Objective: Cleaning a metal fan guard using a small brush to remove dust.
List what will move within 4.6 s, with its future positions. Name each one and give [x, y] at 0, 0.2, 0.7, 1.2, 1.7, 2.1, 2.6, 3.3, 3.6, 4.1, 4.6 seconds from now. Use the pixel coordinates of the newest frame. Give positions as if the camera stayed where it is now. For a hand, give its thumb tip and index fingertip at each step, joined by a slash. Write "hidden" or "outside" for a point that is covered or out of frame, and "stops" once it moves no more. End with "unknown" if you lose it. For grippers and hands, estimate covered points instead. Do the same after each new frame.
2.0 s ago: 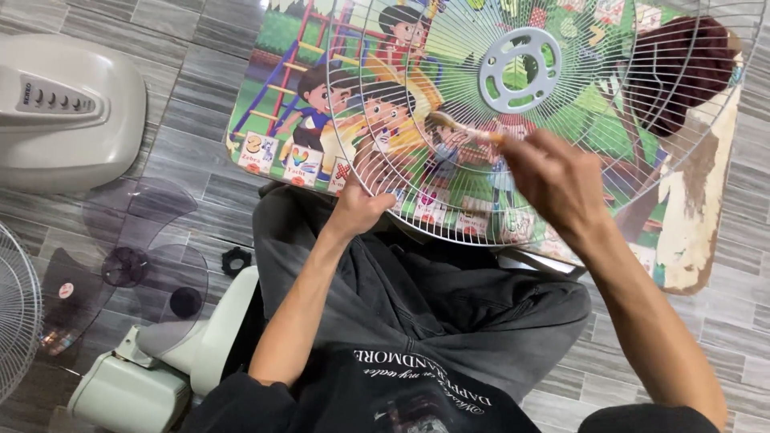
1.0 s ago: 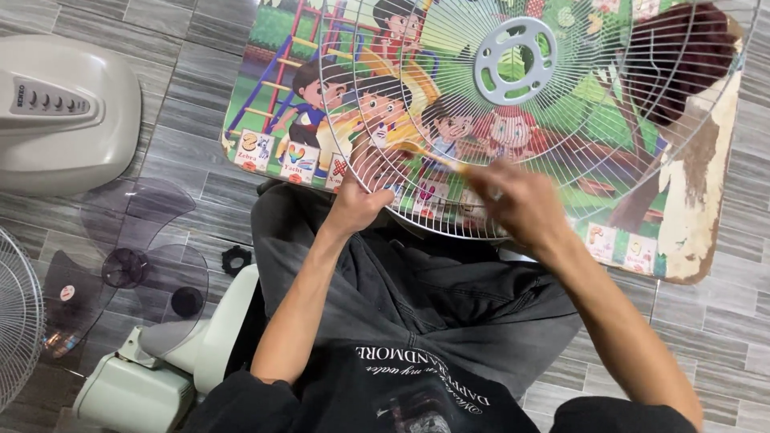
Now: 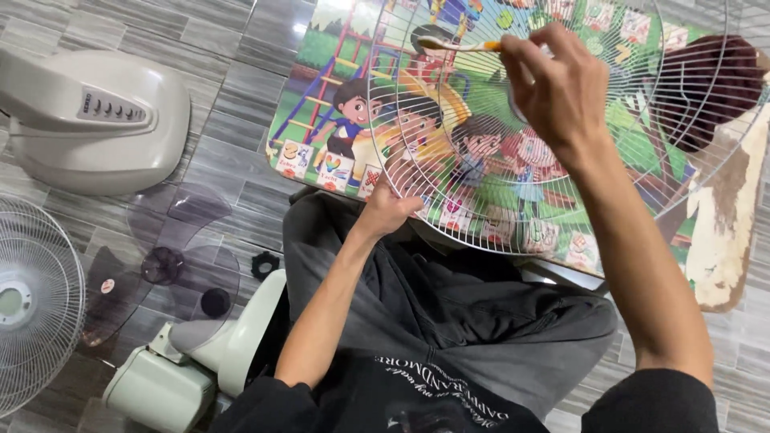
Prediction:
orange and white toothbrush: [472, 47] [438, 128] [463, 73] [445, 74] [452, 104] [450, 84] outside outside [476, 57] [526, 12] [486, 77]
left hand: [416, 203]/[413, 145] [414, 202]/[401, 139] [411, 210]/[413, 167] [418, 212]/[417, 165] [419, 209]/[411, 161] [418, 214]/[416, 174] [410, 217]/[417, 178] [413, 209]/[397, 141] [412, 210]/[402, 146] [409, 221]/[414, 174] [410, 206]/[407, 153]
right hand: [502, 48]/[505, 59] [480, 115]/[465, 113] [486, 78]/[477, 75] [466, 79]/[460, 80] [473, 109]/[461, 103] [484, 102]/[478, 93] [554, 52]/[543, 35] [531, 32]/[527, 22] [512, 65]/[508, 57] [534, 62]/[530, 62] [516, 81]/[514, 64]

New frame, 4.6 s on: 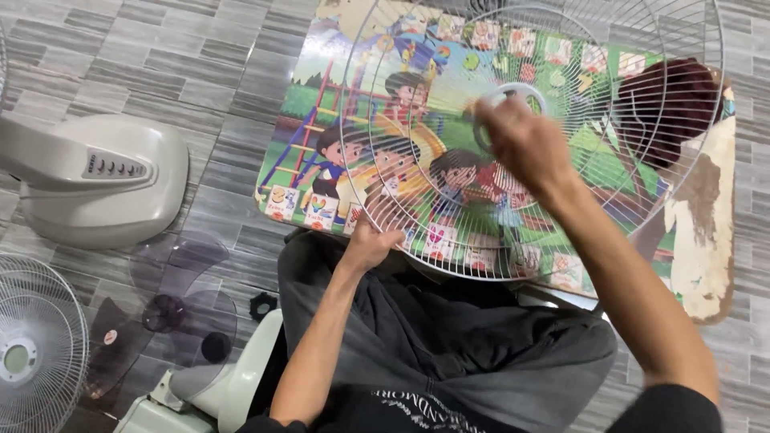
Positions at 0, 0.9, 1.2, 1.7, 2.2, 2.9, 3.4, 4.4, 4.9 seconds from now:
white wire fan guard with open hub: [513, 117] [523, 114] [515, 114] [517, 125] [514, 131] [514, 137] [511, 137] [510, 140] [514, 144]
orange and white toothbrush: [457, 111] [496, 50] [467, 84] [520, 215] [556, 214] [488, 238] [539, 252] [481, 222] [515, 251]
left hand: [398, 233]/[392, 183] [404, 245]/[409, 200] [405, 243]/[404, 199] [406, 243]/[400, 193] [403, 240]/[392, 181] [410, 246]/[403, 197] [404, 241]/[395, 190] [401, 247]/[399, 203] [404, 248]/[410, 215]
right hand: [485, 112]/[481, 97] [500, 87]/[500, 96] [479, 114]/[479, 116] [553, 215]/[552, 212] [579, 219]/[580, 210] [523, 242]/[524, 238] [565, 253]/[564, 246] [511, 224]/[508, 214] [545, 244]/[543, 234]

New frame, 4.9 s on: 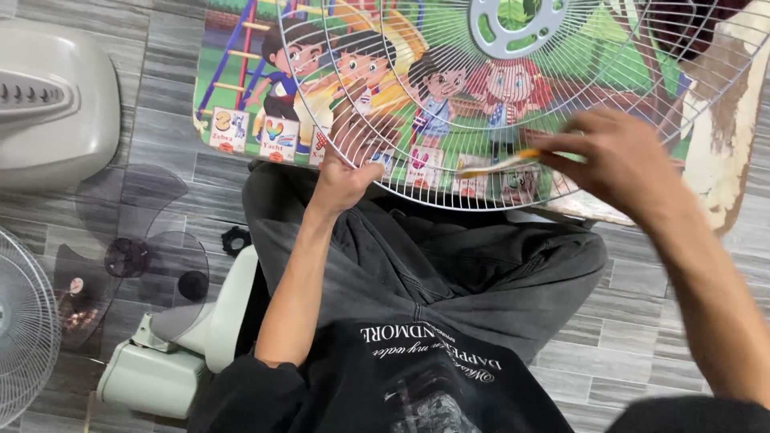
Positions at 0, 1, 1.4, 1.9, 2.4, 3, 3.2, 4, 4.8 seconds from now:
white wire fan guard with open hub: [516, 18] outside outside outside outside [518, 15] [510, 10] [513, 4] outside
orange and white toothbrush: [505, 164] [369, 34] outside outside outside [668, 135] [601, 171] [652, 141] [601, 140]
left hand: [376, 168]/[379, 128] [371, 158]/[363, 96] [368, 156]/[362, 99] [366, 156]/[349, 93] [373, 165]/[365, 99] [388, 178]/[376, 113] [395, 179]/[385, 123] [392, 173]/[386, 115] [376, 163]/[352, 88]
right hand: [542, 154]/[540, 141] [413, 2]/outside outside outside outside [681, 170]/[686, 170] [603, 208]/[607, 213] [674, 165]/[678, 174] [658, 124]/[645, 118]

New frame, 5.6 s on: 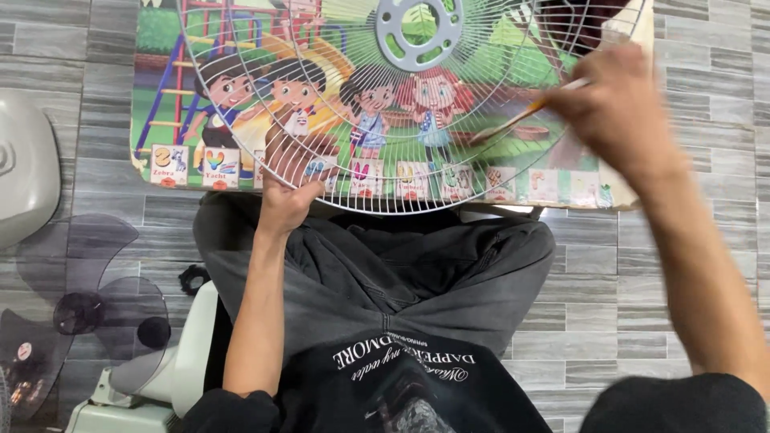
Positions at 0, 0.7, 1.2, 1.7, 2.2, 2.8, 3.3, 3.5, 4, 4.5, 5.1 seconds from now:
white wire fan guard with open hub: [419, 29] [423, 26] [419, 36] [419, 29] [418, 27] [412, 30] [409, 25] [408, 24] [401, 21] [413, 18] [412, 19]
orange and white toothbrush: [521, 117] [411, 125] [430, 163] [518, 142] [570, 88] [495, 109] [538, 79] [466, 130] [551, 1] [543, 2] outside
left hand: [322, 187]/[283, 120] [322, 186]/[291, 120] [328, 191]/[305, 135] [320, 188]/[286, 119] [318, 189]/[296, 129] [319, 189]/[293, 130] [316, 188]/[287, 125] [315, 189]/[289, 130] [311, 191]/[284, 142] [332, 188]/[300, 118] [324, 194]/[290, 116]
right hand: [541, 96]/[542, 93] [447, 114]/[444, 105] [475, 139]/[467, 138] [541, 132]/[541, 125] [596, 89]/[602, 82] [530, 74]/[525, 85] [558, 74]/[555, 66] [503, 111]/[499, 111] [558, 43]/[563, 52] [522, 33]/[529, 47] outside/[486, 11]

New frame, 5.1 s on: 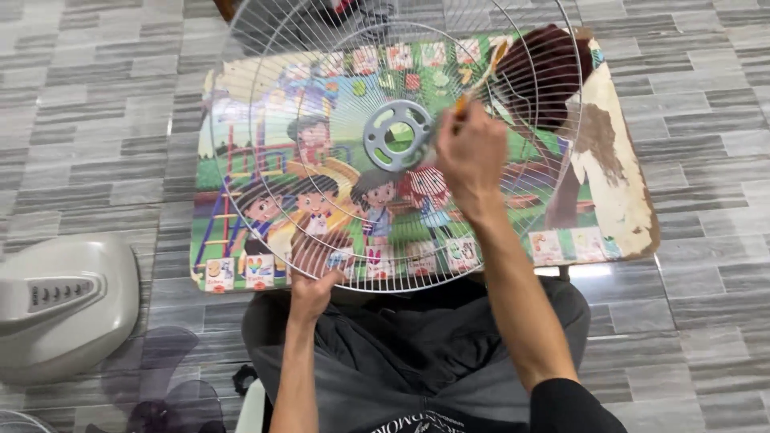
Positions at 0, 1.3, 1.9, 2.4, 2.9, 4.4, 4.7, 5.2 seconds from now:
white wire fan guard with open hub: [398, 135] [410, 138] [407, 135] [398, 141] [406, 140] [405, 149] stops
orange and white toothbrush: [476, 84] [355, 105] [376, 115] [516, 185] [562, 113] [488, 273] [539, 218] [455, 291]
left hand: [343, 277]/[311, 218] [350, 282]/[331, 240] [347, 276]/[326, 231] [338, 277]/[320, 228] [340, 271]/[319, 225] [347, 280]/[313, 227] [345, 282]/[316, 226] [349, 284]/[335, 244]
right hand: [446, 112]/[452, 121] [377, 122]/[378, 123] [392, 122]/[394, 124] [532, 204]/[548, 211] [592, 124]/[605, 134] [519, 287]/[525, 292] [562, 236]/[568, 237] [481, 317]/[482, 308]

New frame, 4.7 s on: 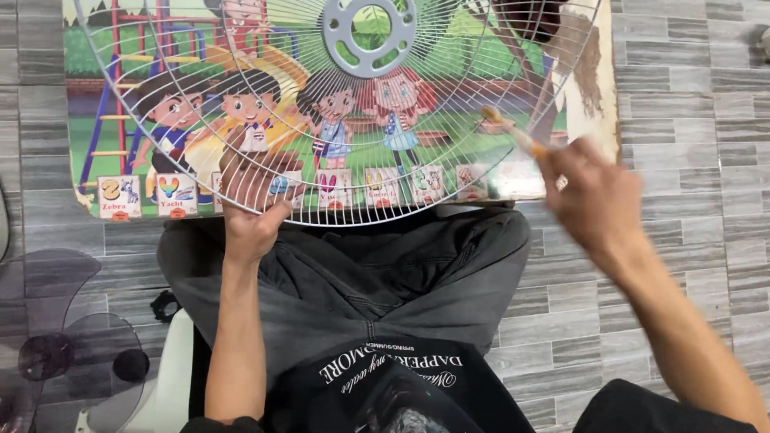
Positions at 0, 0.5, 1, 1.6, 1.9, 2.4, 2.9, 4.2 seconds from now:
white wire fan guard with open hub: [369, 30] [369, 39] [373, 69] [367, 58] [364, 20] [372, 22] [364, 14] [379, 22]
orange and white toothbrush: [522, 137] [421, 219] [431, 183] [388, 162] [303, 88] [284, 151] [288, 159] [462, 191]
left hand: [290, 207]/[247, 135] [294, 210]/[274, 159] [301, 213]/[246, 147] [289, 211]/[246, 140] [287, 207]/[260, 150] [298, 209]/[270, 163] [298, 203]/[264, 150] [296, 208]/[268, 150]
right hand: [543, 159]/[549, 161] [448, 247]/[449, 237] [453, 202]/[456, 194] [417, 163]/[415, 157] [333, 91]/[339, 83] [315, 137]/[323, 146] [322, 158]/[319, 156] [495, 199]/[503, 198]

